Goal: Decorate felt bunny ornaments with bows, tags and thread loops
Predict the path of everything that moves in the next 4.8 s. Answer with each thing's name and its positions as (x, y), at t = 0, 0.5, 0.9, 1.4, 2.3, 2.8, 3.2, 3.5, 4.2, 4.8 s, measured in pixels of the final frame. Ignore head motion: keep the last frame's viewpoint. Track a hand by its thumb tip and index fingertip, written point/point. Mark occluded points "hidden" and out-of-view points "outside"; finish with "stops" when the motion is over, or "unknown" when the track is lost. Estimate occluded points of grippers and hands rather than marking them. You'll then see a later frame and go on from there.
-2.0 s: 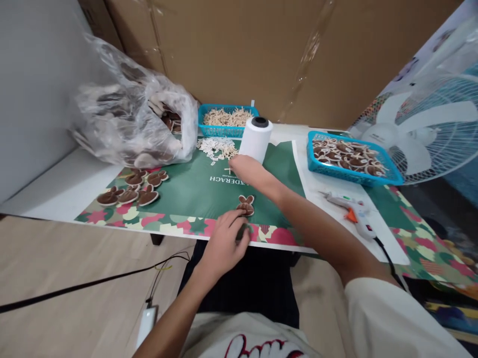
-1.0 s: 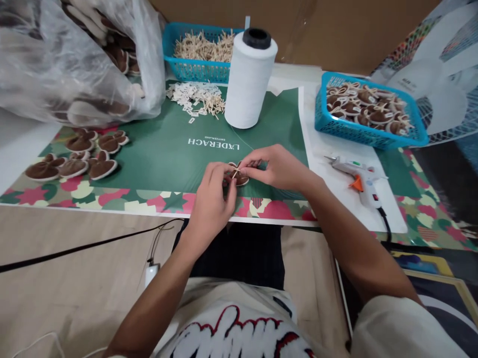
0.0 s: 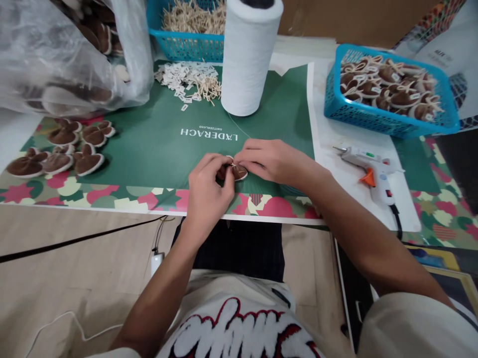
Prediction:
small white tag: hidden hidden hidden hidden (239, 148) (244, 172) stops
left hand: (228, 169)/(237, 166) (229, 168)/(237, 165) (229, 167)/(237, 164) (224, 168)/(231, 165) (214, 172)/(217, 163) (233, 176)/(238, 160) (239, 170)/(241, 160) stops
right hand: (243, 162)/(236, 169) (243, 163)/(233, 169) (244, 164)/(235, 169) (189, 108)/(181, 112) (239, 145)/(242, 149) (247, 171)/(252, 166) (248, 170)/(253, 165) (270, 160)/(279, 159) (256, 181)/(244, 170) (258, 182)/(245, 172)

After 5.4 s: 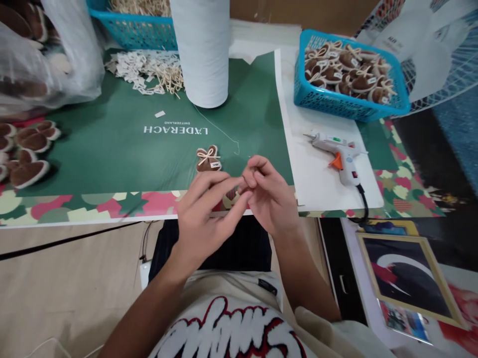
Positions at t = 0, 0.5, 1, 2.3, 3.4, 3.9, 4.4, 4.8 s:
brown felt bunny ornament: (209, 160) (209, 160) (209, 160) (209, 160) (354, 60) hidden hidden hidden
left hand: (243, 191)/(246, 184) (236, 192)/(243, 194) (168, 251)/(177, 257) (142, 281)/(139, 291) unknown
right hand: (253, 173)/(247, 167) (246, 180)/(242, 175) (228, 176)/(215, 169) (195, 176)/(203, 138) (340, 70)/(351, 43) (334, 67)/(353, 46) (255, 148)/(246, 143) (47, 176)/(27, 151)

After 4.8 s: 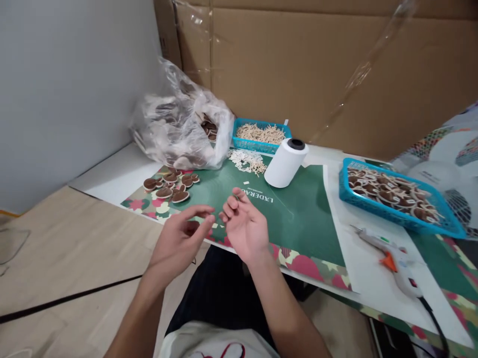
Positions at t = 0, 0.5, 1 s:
left hand: (217, 215)/(216, 213) (230, 223)/(235, 220) (236, 229)/(240, 231)
right hand: (236, 202)/(235, 192) (239, 212)/(239, 200) (248, 220)/(249, 207)

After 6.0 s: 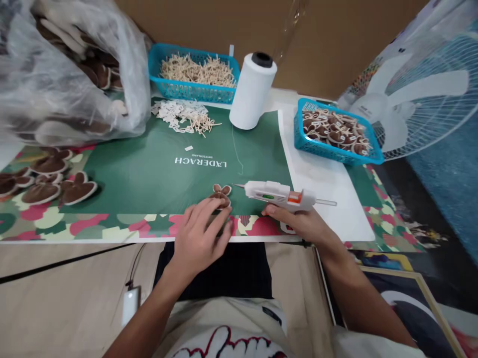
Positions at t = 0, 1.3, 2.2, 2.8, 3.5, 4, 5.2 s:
white hot glue gun: (282, 197) hidden (267, 195) (269, 197) (276, 211) (274, 211) (278, 209)

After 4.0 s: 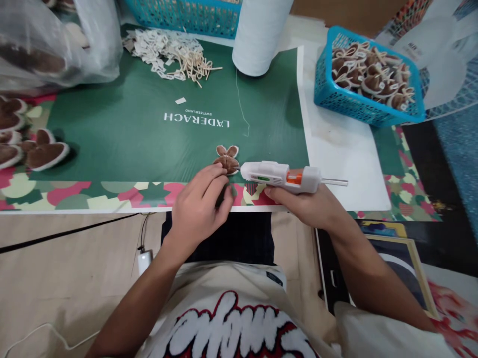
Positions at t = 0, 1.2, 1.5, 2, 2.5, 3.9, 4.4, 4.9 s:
white hot glue gun: (284, 177) (289, 175) (291, 176) (303, 173) (340, 160) hidden hidden (340, 161)
cream string bow: hidden hidden hidden hidden hidden (179, 78) (179, 64) (197, 67)
left hand: (227, 189)/(234, 186) (228, 189)/(235, 186) (228, 188)/(234, 186) (228, 190)/(234, 186) (222, 192)/(229, 187) (205, 181)/(210, 171) (187, 62)/(181, 64) (186, 63)/(180, 62)
right hand: (266, 189)/(273, 195) (273, 189)/(285, 198) (276, 190)/(281, 197) (277, 187)/(283, 195) (332, 158)/(353, 176) (183, 78)/(185, 81) (176, 69)/(182, 72) (201, 65)/(205, 67)

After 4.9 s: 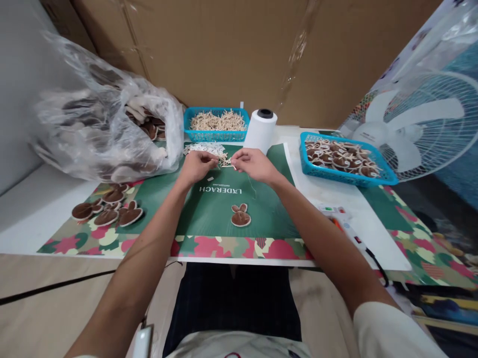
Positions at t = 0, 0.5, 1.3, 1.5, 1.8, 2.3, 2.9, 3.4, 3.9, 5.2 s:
brown felt bunny ornament: (240, 216) (240, 216) (240, 216) (240, 216) (240, 216) (240, 216) (240, 216) (240, 216) (240, 216) (251, 214)
cream string bow: (228, 164) (243, 200) (245, 207) (243, 207) (243, 208) (245, 209) stops
left hand: (221, 161)/(218, 160) (248, 197)/(242, 199) (246, 209)/(245, 206) (243, 210)/(243, 206) (238, 208)/(243, 205) (239, 210)/(246, 205) (241, 210)/(251, 208) (240, 211)/(251, 207) (238, 213)/(247, 209) (245, 213)/(251, 212)
right hand: (230, 163)/(232, 164) (242, 196)/(243, 197) (248, 206)/(245, 209) (247, 207)/(244, 210) (247, 207)/(242, 210) (251, 210)/(246, 209) (250, 209)/(248, 208) (252, 209)/(250, 205) (251, 209)/(247, 209) (249, 204)/(248, 210)

